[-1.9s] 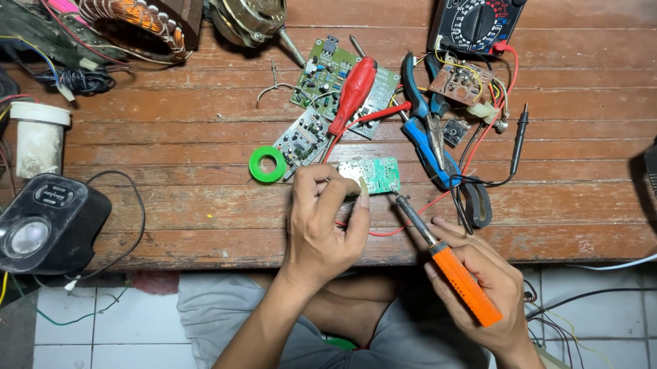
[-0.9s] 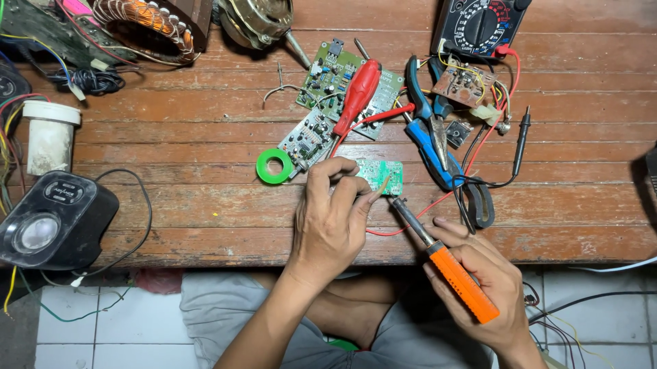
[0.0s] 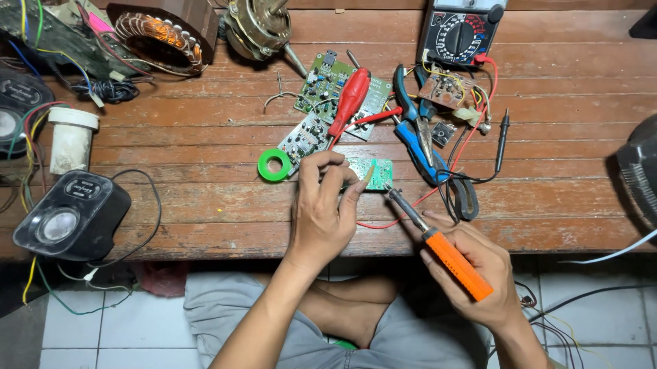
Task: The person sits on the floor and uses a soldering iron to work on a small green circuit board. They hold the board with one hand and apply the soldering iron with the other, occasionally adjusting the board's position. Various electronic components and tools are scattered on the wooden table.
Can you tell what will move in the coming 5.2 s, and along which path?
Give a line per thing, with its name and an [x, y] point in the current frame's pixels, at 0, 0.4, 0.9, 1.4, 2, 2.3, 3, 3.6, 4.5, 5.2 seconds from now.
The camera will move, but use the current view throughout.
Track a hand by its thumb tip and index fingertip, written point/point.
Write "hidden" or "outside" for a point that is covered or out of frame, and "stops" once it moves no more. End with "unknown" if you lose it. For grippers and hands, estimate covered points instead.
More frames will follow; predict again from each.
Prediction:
small green circuit board: [369, 174] [372, 185] [371, 188] [370, 178] [378, 85] [397, 20] [409, 37] [406, 41] [372, 16] [377, 17]
orange soldering iron: [443, 249] [449, 255] [436, 248] [452, 232] [525, 104] [501, 29] [485, 42] [482, 48] [509, 26] [519, 24]
left hand: [357, 180]/[352, 182] [361, 186]/[350, 191] [354, 180]/[349, 184] [368, 198]/[350, 184] [366, 109]/[346, 106] [404, 38]/[364, 32] [413, 55]/[387, 29] [407, 58]/[395, 1] [340, 13]/outside [344, 12]/outside
right hand: [427, 256]/[425, 245] [424, 262]/[438, 264] [423, 263]/[442, 261] [420, 240]/[436, 239] [487, 133]/[473, 94] [452, 53]/[458, 48] [431, 62]/[454, 53] [437, 57]/[459, 49] [484, 46]/[538, 10] [509, 44]/outside

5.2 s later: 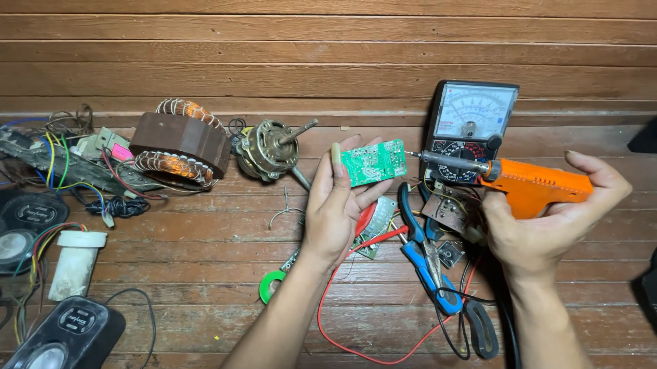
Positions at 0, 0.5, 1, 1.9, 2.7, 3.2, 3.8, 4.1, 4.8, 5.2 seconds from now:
orange soldering iron: [511, 178] [499, 181] [496, 182] [495, 184] stops
left hand: [342, 162]/[360, 140] [337, 162]/[356, 139] [339, 164]/[358, 142] [339, 163]/[356, 132] [332, 161]/[351, 134] [331, 161]/[354, 138] [327, 159]/[348, 139] [332, 158]/[356, 145] stops
right hand: [503, 194]/[571, 164] [494, 195]/[557, 163] [492, 195]/[551, 162] [493, 198]/[547, 162] [490, 198]/[538, 163] [490, 198]/[540, 163] stops

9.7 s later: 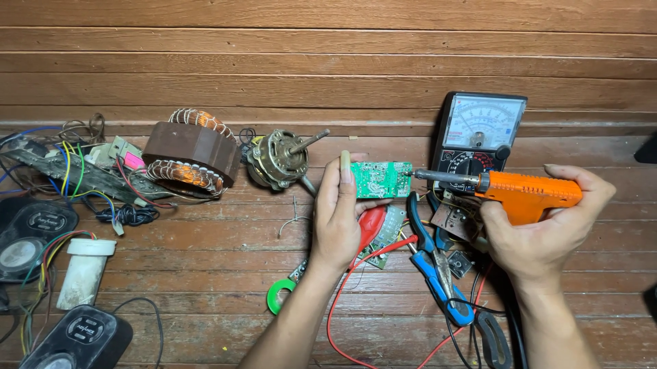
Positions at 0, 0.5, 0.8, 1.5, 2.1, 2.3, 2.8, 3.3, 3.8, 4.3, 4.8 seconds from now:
left hand: [345, 171]/[366, 160] [346, 171]/[367, 161] [347, 172]/[368, 162] [346, 172]/[367, 162] [345, 171]/[367, 162] [345, 170]/[367, 162] [342, 169]/[364, 160] [336, 169]/[357, 158] [342, 166]/[355, 169] stops

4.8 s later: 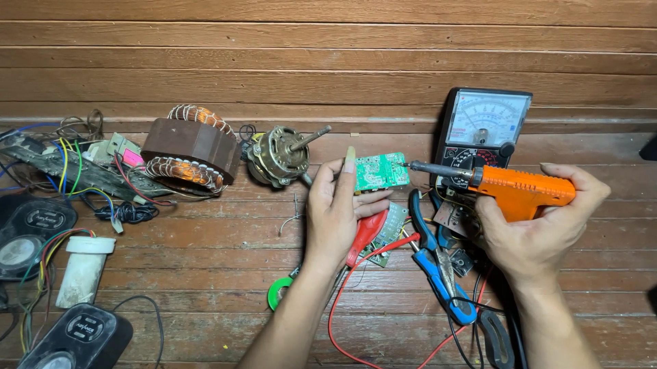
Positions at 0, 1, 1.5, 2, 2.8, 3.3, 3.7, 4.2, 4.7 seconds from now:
small green circuit board: [380, 171] [377, 170] [377, 170] [379, 172] [381, 172] [378, 171] [373, 167] [377, 165] [366, 168]
orange soldering iron: [497, 186] [500, 184] [515, 181] [522, 179] [505, 186] [516, 180] [507, 183] stops
left hand: [351, 161]/[358, 166] [349, 166]/[355, 165] [346, 168]/[355, 159] [348, 169]/[357, 156] [349, 170]/[357, 158] [346, 167]/[355, 157] [351, 168]/[352, 154] [353, 166]/[352, 151] [336, 160]/[344, 146]
right hand: [494, 195]/[553, 172] [496, 195]/[555, 172] [504, 192]/[572, 174] [511, 189]/[579, 171] [503, 196]/[562, 169] [510, 188]/[575, 166] [499, 194]/[562, 167] stops

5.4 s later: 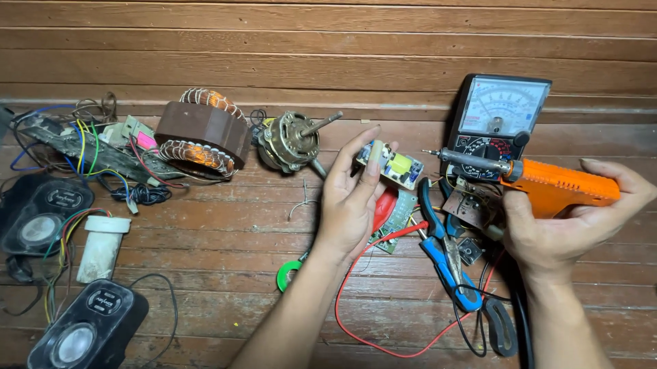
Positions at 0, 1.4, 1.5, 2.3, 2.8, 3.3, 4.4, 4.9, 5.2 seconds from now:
small green circuit board: [390, 165] [385, 164] [388, 167] [401, 177] [386, 174] [393, 173] [403, 166] stops
orange soldering iron: [532, 178] [522, 191] [524, 190] [550, 186] [553, 188] [553, 187] [549, 183] [526, 180] [518, 183]
left hand: [377, 162]/[375, 131] [367, 160]/[361, 121] [369, 162]/[367, 124] [378, 166]/[392, 125] [373, 162]/[385, 125] [376, 166]/[390, 133] [367, 157]/[378, 139] [363, 148]/[375, 165] [373, 153]/[387, 169]
right hand: [522, 189]/[594, 170] [515, 201]/[585, 181] [520, 201]/[589, 182] [535, 189]/[620, 184] [538, 192]/[623, 184] [532, 194]/[624, 181] [526, 184]/[615, 178] [516, 189]/[593, 172] [509, 193]/[579, 172]

